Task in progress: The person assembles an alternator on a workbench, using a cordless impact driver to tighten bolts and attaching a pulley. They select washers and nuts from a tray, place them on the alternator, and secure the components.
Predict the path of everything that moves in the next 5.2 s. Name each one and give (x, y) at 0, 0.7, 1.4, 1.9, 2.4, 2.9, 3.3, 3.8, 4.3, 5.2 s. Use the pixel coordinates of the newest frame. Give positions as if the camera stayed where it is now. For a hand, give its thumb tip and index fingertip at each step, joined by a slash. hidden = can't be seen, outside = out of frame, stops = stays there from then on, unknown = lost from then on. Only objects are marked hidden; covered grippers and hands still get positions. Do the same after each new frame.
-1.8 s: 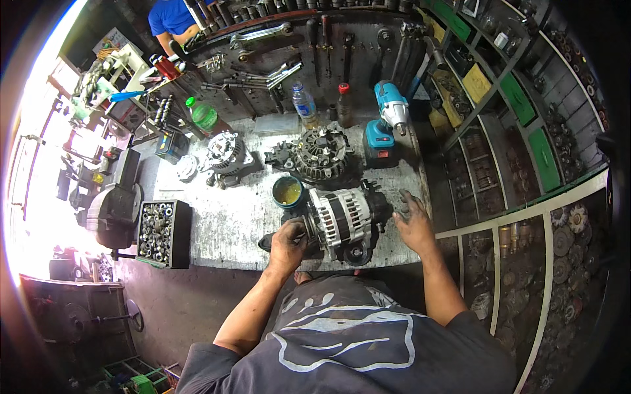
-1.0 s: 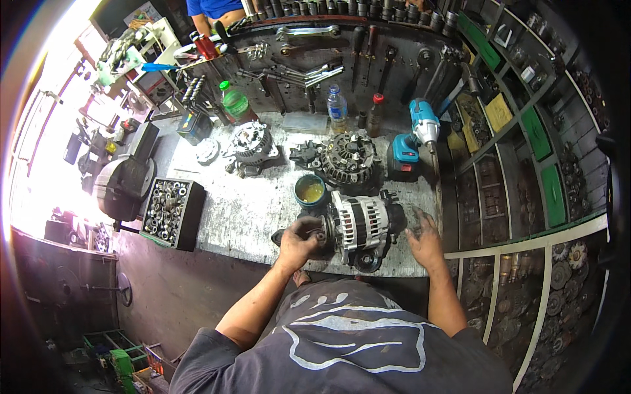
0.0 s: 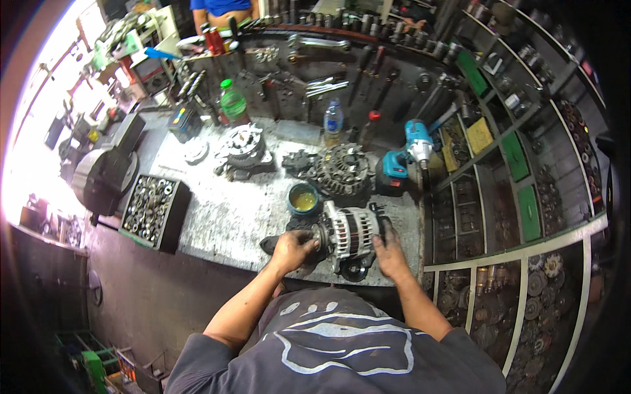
silver alternator with black band: (350, 232) (352, 236) (350, 240) (358, 242) (362, 245) (359, 245) (374, 245) (388, 250) (387, 253) (380, 247)
black round pulley: (353, 270) (353, 270) (353, 270) (371, 277) (399, 283) (408, 221) stops
left hand: (317, 243)/(309, 237) (319, 263)/(317, 249) (320, 267)/(309, 218) (336, 276)/(310, 234) (325, 274)/(319, 242) (330, 270)/(315, 245) (346, 276)/(330, 260) (376, 291)/(361, 277) (370, 291)/(356, 278) (240, 324)/(226, 313)
right hand: (372, 237)/(386, 219) (375, 229)/(385, 209) (378, 242)/(366, 247) (359, 287)/(371, 263) (386, 293)/(404, 278) (386, 240)/(394, 230) (390, 247)/(376, 248) (387, 276)/(398, 249) (401, 270)/(403, 259) (425, 255)/(425, 252)

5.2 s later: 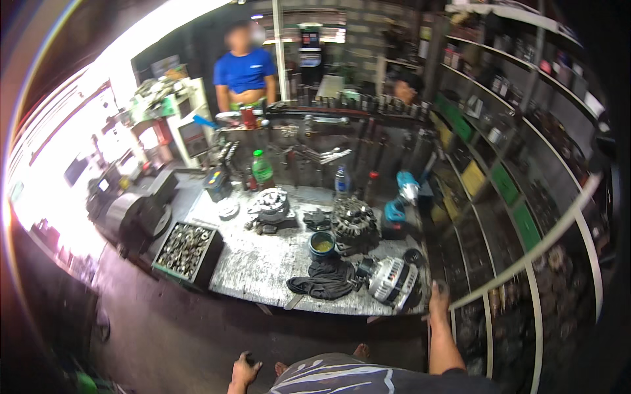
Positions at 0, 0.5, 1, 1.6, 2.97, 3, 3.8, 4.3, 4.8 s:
left hand: (262, 364)/(248, 353) (222, 391)/(212, 390) outside outside outside outside outside outside unknown
right hand: (433, 285)/(433, 283) (304, 266)/(308, 244) (177, 327)/(167, 323) (157, 364)/(151, 363) unknown

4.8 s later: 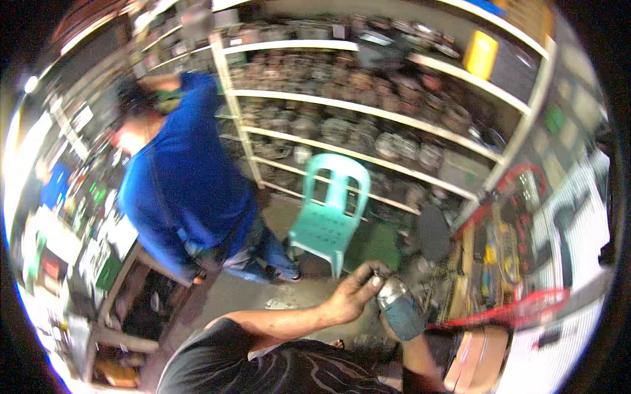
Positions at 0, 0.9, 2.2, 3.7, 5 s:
grey-blue cordless impact driver: (400, 309) (180, 286) (187, 258) (213, 166) (209, 149)
left hand: (377, 280)/(385, 270) (145, 280)/(157, 275) (170, 264)/(176, 268) (133, 108)/(132, 107) (191, 148)/(195, 158)
right hand: (378, 309)/(377, 288) (181, 290)/(180, 292) (189, 257)/(186, 261) (209, 173)/(207, 171) (211, 156)/(202, 154)

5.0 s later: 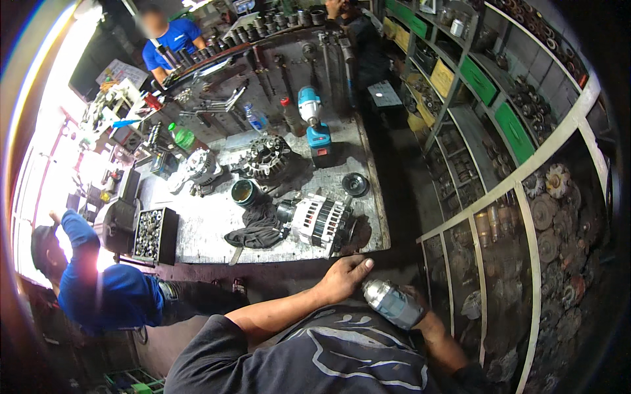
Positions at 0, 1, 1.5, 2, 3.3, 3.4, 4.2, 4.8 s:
silver alternator with black band: (321, 222) (315, 217) (311, 215) stops
grey-blue cordless impact driver: (393, 303) (376, 249) (374, 253) (377, 254) (376, 257) stops
left hand: (372, 262)/(366, 267) (344, 241)/(351, 214) (342, 239)/(351, 217) (346, 242)/(352, 218) (343, 244)/(352, 221) (343, 244)/(352, 221) (346, 248)/(354, 221) (342, 240)/(353, 218)
right hand: (382, 318)/(377, 296) (366, 266)/(361, 252) (361, 270)/(356, 260) (362, 268)/(359, 259) (362, 272)/(359, 258) (362, 274)/(358, 260) (360, 273)/(359, 256) (368, 275)/(365, 256)

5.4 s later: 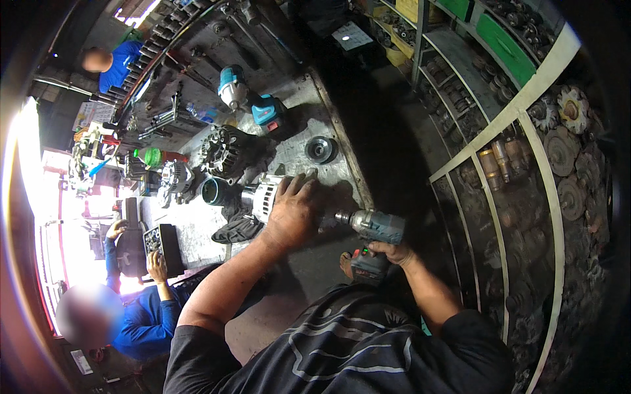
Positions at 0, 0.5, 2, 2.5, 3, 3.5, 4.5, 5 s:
silver alternator with black band: (273, 199) (274, 201) (283, 203) (274, 200) (274, 199) (274, 201) (279, 201) (286, 203)
grey-blue cordless impact driver: (380, 227) (377, 230) (380, 237) (364, 224) (365, 219) (365, 220) (379, 218) (383, 213)
steel socket: (342, 217) (339, 221) hidden (326, 222) (325, 219) (326, 222) (339, 220) (350, 198)
left hand: (320, 216)/(329, 190) (315, 215)/(325, 190) (351, 244)/(359, 215) (314, 216)/(319, 190) (322, 215)/(328, 189) (320, 218)/(326, 193) (329, 219)/(328, 188) (331, 225)/(336, 207)
right hand: (369, 246)/(366, 227) (367, 251)/(364, 233) (362, 252)/(365, 233) (352, 244)/(348, 234) (352, 239)/(348, 231) (351, 240)/(348, 233) (369, 239)/(364, 222) (372, 230)/(373, 214)

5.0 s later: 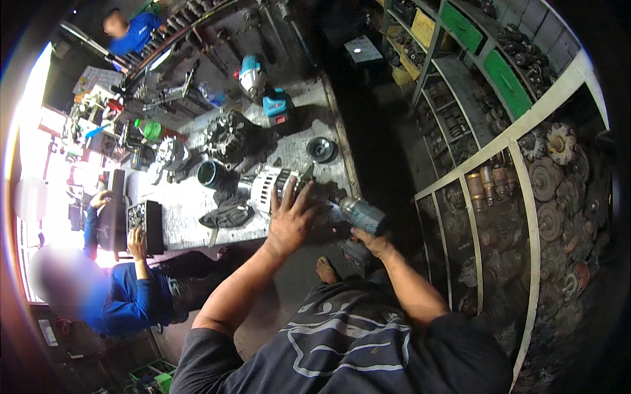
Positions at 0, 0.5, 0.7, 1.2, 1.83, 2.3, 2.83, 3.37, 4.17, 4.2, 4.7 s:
grey-blue cordless impact driver: (364, 216) (397, 173) (391, 146) (324, 59) (292, 52) hidden hidden hidden hidden hidden hidden
steel socket: (335, 198) (350, 154) (333, 129) hidden hidden hidden hidden hidden hidden hidden hidden
small shiny metal nut: hidden (343, 243) (343, 243) (343, 243) (343, 243) (343, 243) (343, 243) (343, 243) (364, 229) stops
left hand: (315, 218)/(322, 202) (316, 214)/(318, 206) (315, 215)/(318, 204) (320, 219)/(322, 202) (350, 255)/(360, 238) (368, 190)/(367, 172) (352, 219)/(343, 202) (356, 222)/(348, 208) (359, 232)/(350, 220) stops
right hand: (351, 231)/(354, 216) (381, 193)/(378, 182) (375, 172)/(372, 151) (303, 73)/(305, 55) (340, 110)/(345, 80) (398, 193)/(402, 186) (380, 205)/(382, 201) (369, 232)/(369, 230) (361, 249)/(362, 248) (360, 250)/(361, 249) (366, 247)/(365, 246)

